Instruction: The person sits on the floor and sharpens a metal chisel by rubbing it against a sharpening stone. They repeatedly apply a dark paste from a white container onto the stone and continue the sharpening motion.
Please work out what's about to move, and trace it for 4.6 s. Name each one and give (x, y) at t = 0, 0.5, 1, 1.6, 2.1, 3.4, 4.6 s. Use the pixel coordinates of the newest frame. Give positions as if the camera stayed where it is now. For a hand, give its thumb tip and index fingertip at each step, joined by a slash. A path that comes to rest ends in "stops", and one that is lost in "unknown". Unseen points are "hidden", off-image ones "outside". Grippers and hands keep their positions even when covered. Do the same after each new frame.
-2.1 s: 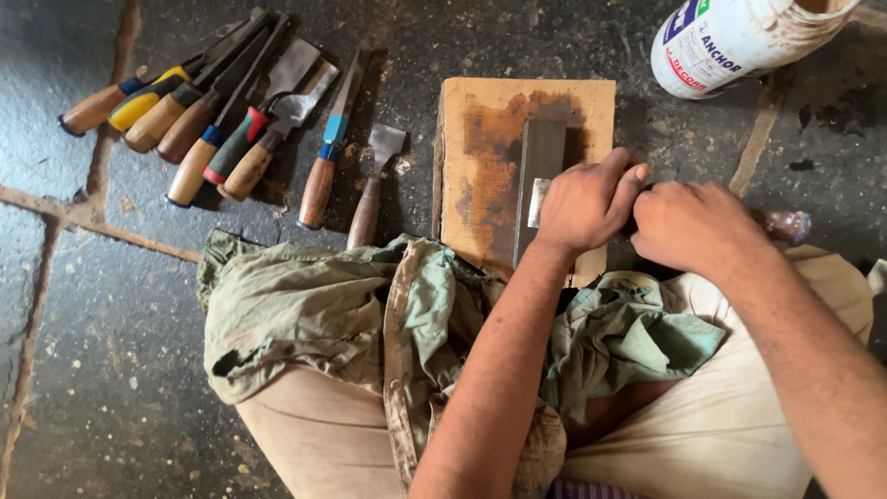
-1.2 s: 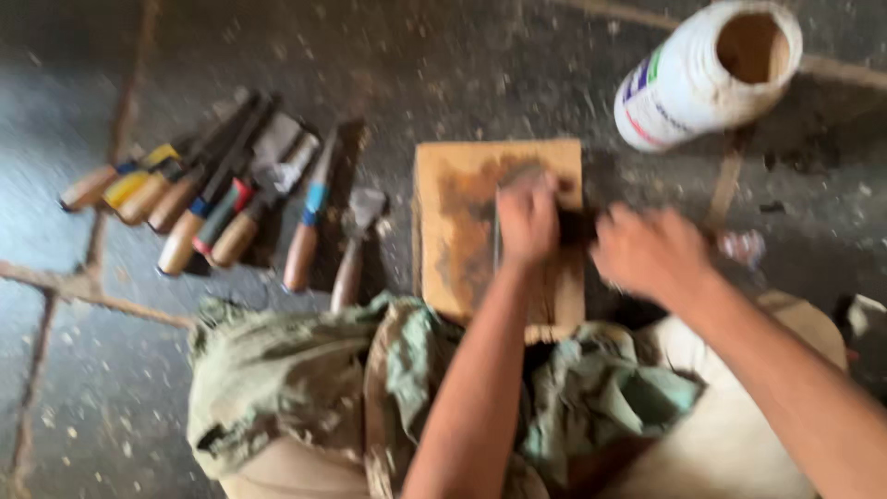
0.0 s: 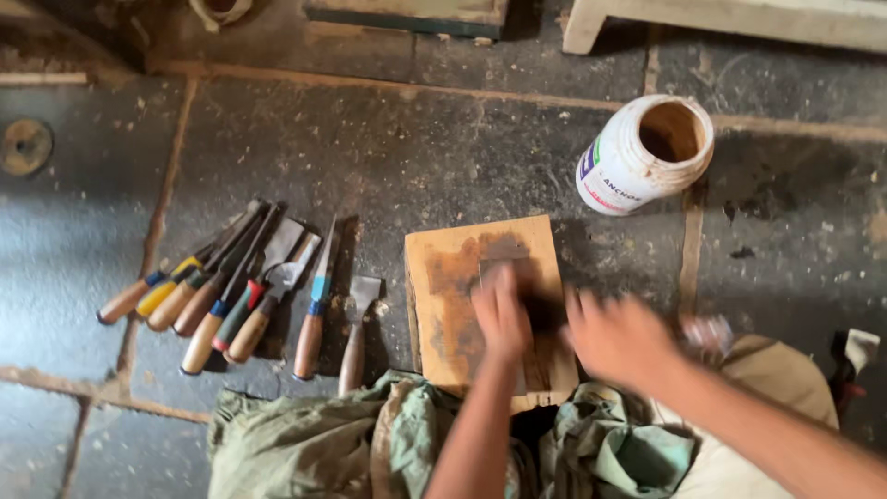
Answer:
wide chisel with paint-spotted brown handle: (610, 319) (617, 387) (619, 383) (616, 382) (612, 370) (611, 295) (653, 394)
left hand: (506, 272)/(518, 287) (514, 331)/(528, 346) (516, 349)/(533, 354) (514, 333)/(530, 347) (510, 330)/(514, 348) (515, 241)/(533, 251) (543, 350)/(556, 362)
right hand: (578, 341)/(580, 300) (587, 399)/(578, 354) (580, 391)/(578, 350) (577, 386)/(572, 345) (579, 386)/(571, 346) (562, 315)/(581, 284) (611, 409)/(597, 356)

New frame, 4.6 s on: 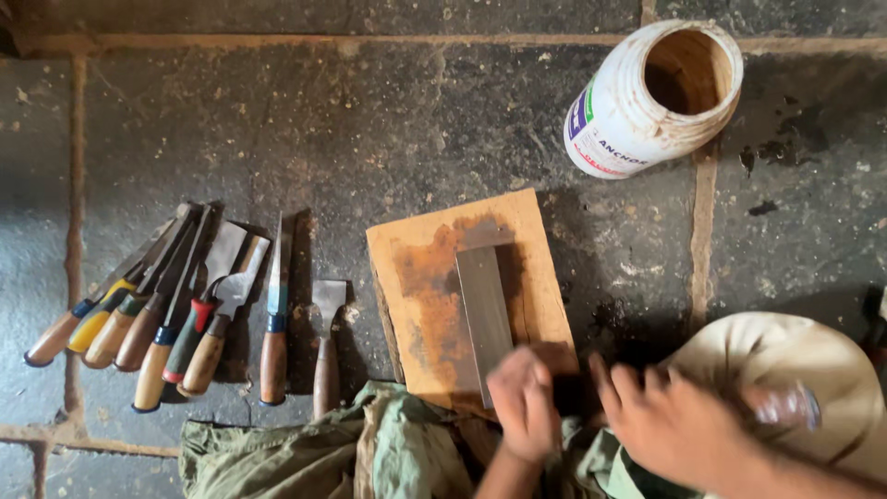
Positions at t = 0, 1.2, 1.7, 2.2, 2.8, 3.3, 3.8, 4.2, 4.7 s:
wide chisel with paint-spotted brown handle: (658, 396) (607, 257) (600, 271) (612, 259) (613, 290) (608, 336) (629, 380) (607, 253) (607, 254)
left hand: (530, 353)/(547, 361) (474, 216)/(507, 213) (458, 218)/(483, 256) (489, 214)/(502, 231) (500, 257)/(515, 248) (498, 299)/(514, 299) (520, 332)/(520, 346) (500, 196)/(525, 204) (493, 196)/(514, 203)
right hand: (609, 402)/(595, 343) (560, 287)/(585, 264) (550, 295)/(577, 268) (557, 288)/(593, 262) (584, 309)/(590, 287) (580, 341)/(572, 306) (595, 382)/(594, 355) (568, 284)/(584, 269) (552, 278)/(582, 249)

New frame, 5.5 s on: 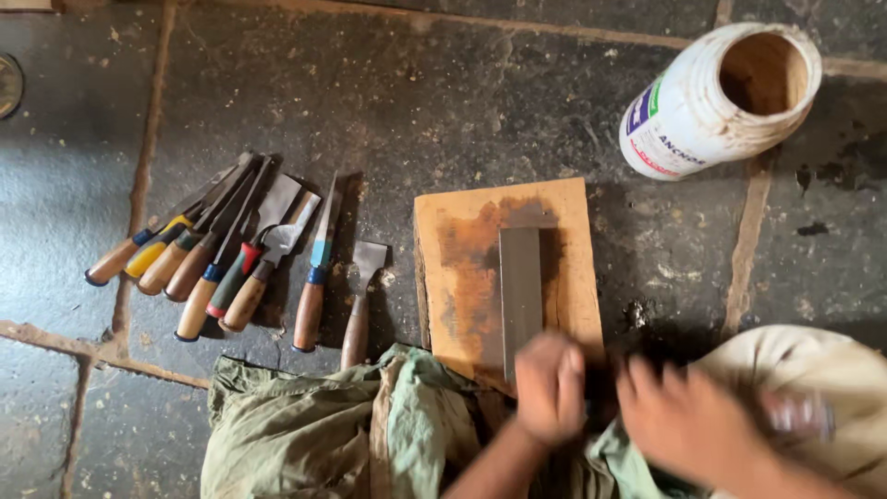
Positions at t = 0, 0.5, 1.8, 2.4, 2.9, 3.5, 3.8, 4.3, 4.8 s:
wide chisel with paint-spotted brown handle: (679, 399) (666, 403) (646, 265) (626, 239) (628, 247) (630, 268) (663, 397) (667, 397) (654, 347)
left hand: (573, 356)/(573, 368) (567, 361)/(584, 365) (540, 204)/(551, 220) (540, 167)/(560, 179) (534, 183)/(554, 183) (527, 210)/(541, 224) (567, 362)/(575, 364) (561, 335)/(562, 349) (551, 300)/(555, 313)
right hand: (635, 397)/(622, 354) (624, 398)/(614, 362) (587, 284)/(620, 266) (578, 261)/(606, 247) (573, 258)/(600, 241) (584, 292)/(605, 273) (619, 403)/(608, 366) (623, 399)/(611, 358) (615, 356)/(608, 320)

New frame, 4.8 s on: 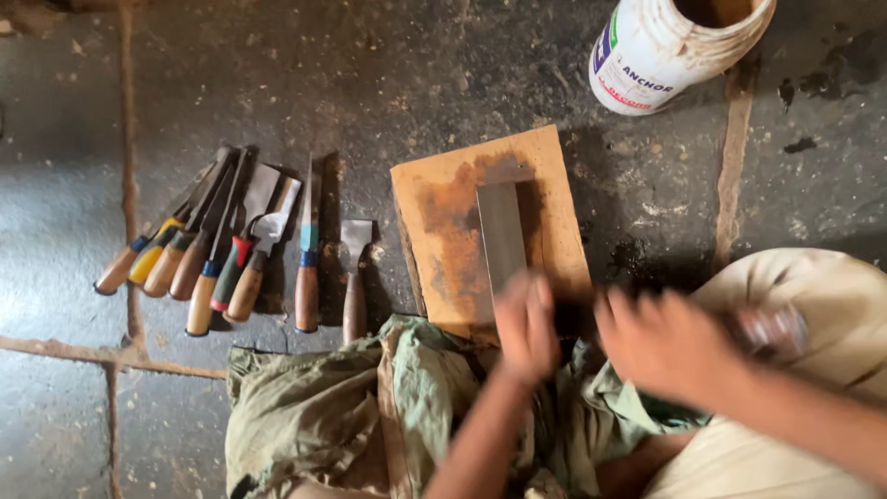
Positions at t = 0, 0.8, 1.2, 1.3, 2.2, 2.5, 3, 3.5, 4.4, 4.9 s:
wide chisel with paint-spotted brown handle: (654, 323) (643, 226) (674, 325) (650, 226) (686, 362) (653, 268) (652, 236) (687, 299) (715, 294) (657, 374)
grey rectangular sharpening stone: (504, 261) (504, 261) (504, 261) (504, 261) (504, 261) (504, 261) (504, 261) (525, 329) (539, 247) (530, 249)
left hand: (540, 283)/(548, 296) (538, 154)/(552, 165) (553, 288)/(558, 302) (529, 183)/(550, 185) (566, 310)/(574, 327) (545, 202)/(551, 217) (553, 167)/(564, 183) (558, 353)/(492, 299) (561, 298)/(498, 243) (572, 387)/(544, 295)
right hand: (617, 334)/(607, 297) (584, 243)/(616, 231) (614, 343)/(626, 311) (588, 264)/(626, 242) (629, 342)/(627, 308) (604, 290)/(624, 284) (614, 250)/(625, 244) (648, 307)/(688, 276) (668, 313)/(709, 265) (691, 386)/(643, 381)

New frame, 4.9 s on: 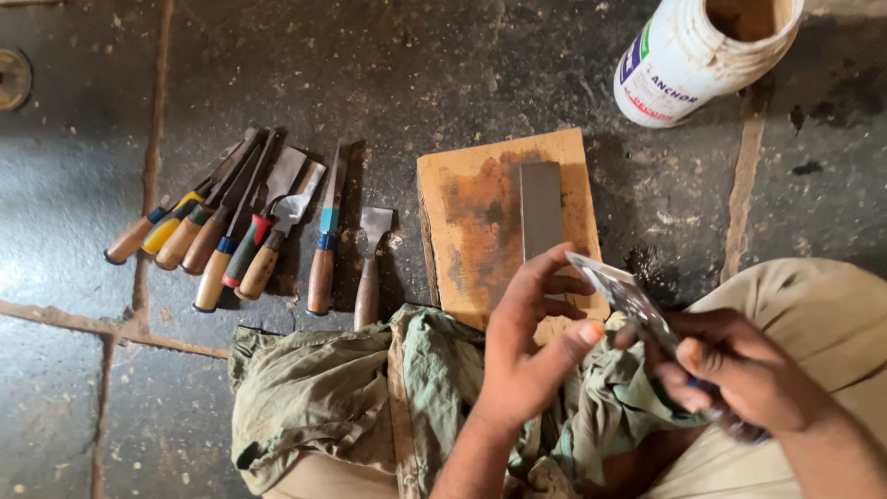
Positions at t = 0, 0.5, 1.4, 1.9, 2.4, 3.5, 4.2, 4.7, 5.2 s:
wide chisel with paint-spotted brown handle: (663, 340) (643, 357) (678, 232) (679, 206) (651, 274) (645, 272) (620, 240) (608, 260) (607, 245)
left hand: (595, 328)/(567, 250) (609, 348)/(576, 276) (497, 303)/(478, 235) (547, 299)/(550, 221) (589, 366)/(551, 276) (535, 326)/(562, 259) (573, 340)/(530, 239) (574, 358)/(533, 260) (538, 295)/(530, 206)
right hand: (695, 347)/(647, 348) (700, 356)/(662, 404) (626, 247)/(645, 200) (627, 253)/(646, 214) (614, 235)/(640, 226) (604, 275)/(606, 237) (566, 256)/(571, 213) (585, 259)/(626, 255) (569, 235)/(612, 235)

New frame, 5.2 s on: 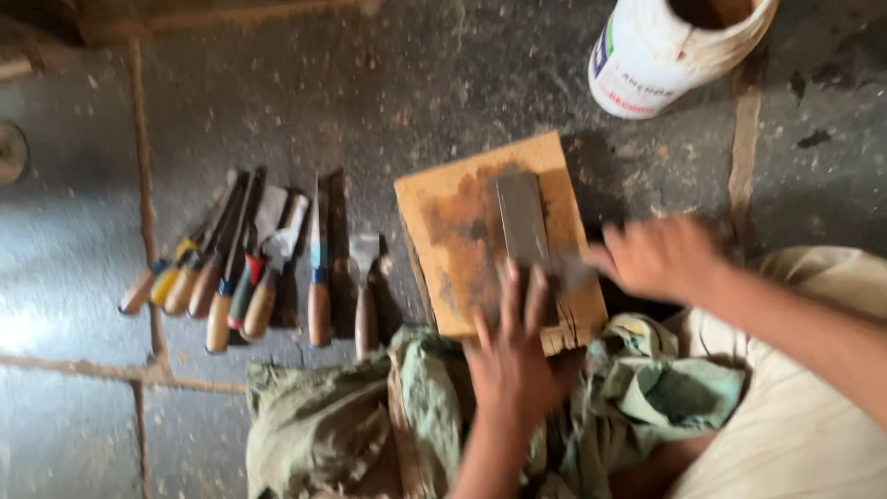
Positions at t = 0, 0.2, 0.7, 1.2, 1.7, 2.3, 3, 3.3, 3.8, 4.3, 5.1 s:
wide chisel with paint-spotted brown handle: (626, 261) (601, 157) (625, 266) (620, 292) (587, 195) (602, 284) (592, 244) (581, 201) (580, 191) (595, 249) (577, 190)
left hand: (553, 322)/(532, 234) (559, 223)/(507, 138) (567, 313)/(525, 249) (558, 327)/(537, 276) (572, 255)/(513, 187) (558, 325)/(529, 252) (548, 290)/(525, 227) (592, 274)/(528, 199) (583, 255)/(521, 180) (563, 299)/(531, 230) (578, 257)/(512, 191)
right hand: (586, 247)/(635, 241) (571, 158)/(615, 170) (590, 260)/(630, 262) (597, 277)/(616, 263) (564, 182)/(600, 193) (572, 248)/(582, 188) (561, 229)/(582, 173) (566, 190)/(582, 135) (561, 186)/(573, 129) (573, 241)/(574, 185) (568, 198)/(566, 145)

